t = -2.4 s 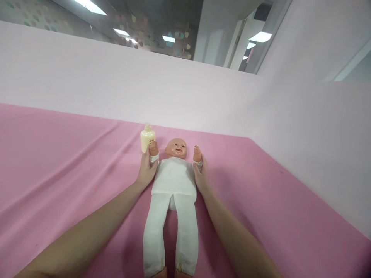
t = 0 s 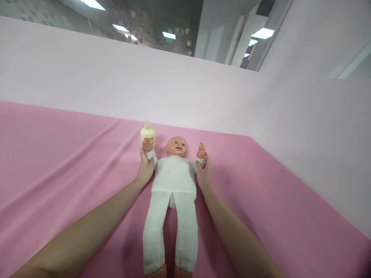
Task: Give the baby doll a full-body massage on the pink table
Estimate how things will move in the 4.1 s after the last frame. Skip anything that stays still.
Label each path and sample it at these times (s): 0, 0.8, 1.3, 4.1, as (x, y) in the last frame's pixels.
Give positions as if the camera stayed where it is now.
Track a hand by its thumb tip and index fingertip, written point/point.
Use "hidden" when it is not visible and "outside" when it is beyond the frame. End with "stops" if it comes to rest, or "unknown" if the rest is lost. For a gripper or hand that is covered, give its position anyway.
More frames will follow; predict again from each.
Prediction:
left hand: (154, 156)/(147, 143) (159, 161)/(159, 148) (160, 160)/(151, 145) (156, 164)/(163, 153)

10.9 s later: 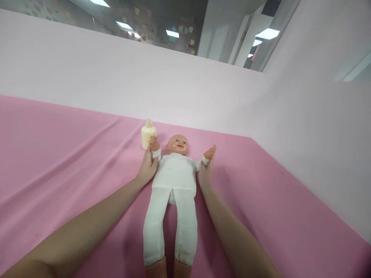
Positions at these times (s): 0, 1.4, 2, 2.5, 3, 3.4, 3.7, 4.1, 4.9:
right hand: (202, 161)/(212, 149) (195, 165)/(191, 155) (198, 162)/(205, 154) (195, 165)/(192, 156) (202, 160)/(216, 154) (199, 165)/(197, 152) (196, 167)/(189, 156) (194, 168)/(189, 155) (193, 167)/(189, 155)

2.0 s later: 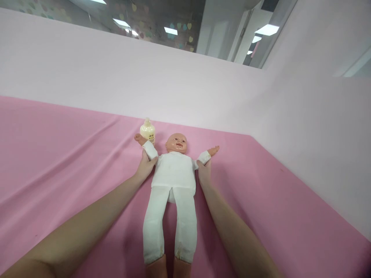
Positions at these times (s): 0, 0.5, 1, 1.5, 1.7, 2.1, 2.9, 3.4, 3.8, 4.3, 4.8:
left hand: (157, 157)/(151, 146) (158, 161)/(164, 148) (154, 153)/(146, 144) (155, 156)/(156, 142) (155, 160)/(165, 150) stops
right hand: (198, 160)/(204, 152) (194, 163)/(192, 155) (201, 159)/(215, 152) (199, 163)/(197, 150) (196, 166)/(189, 155) (194, 166)/(188, 154) stops

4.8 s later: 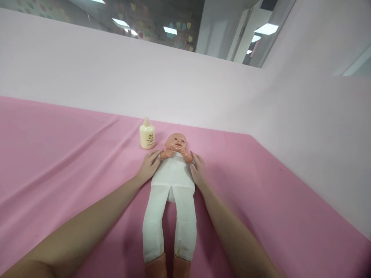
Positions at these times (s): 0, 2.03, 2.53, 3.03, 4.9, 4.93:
left hand: (161, 156)/(164, 150) (156, 157)/(156, 146) stops
right hand: (192, 163)/(190, 151) (197, 160)/(199, 151) stops

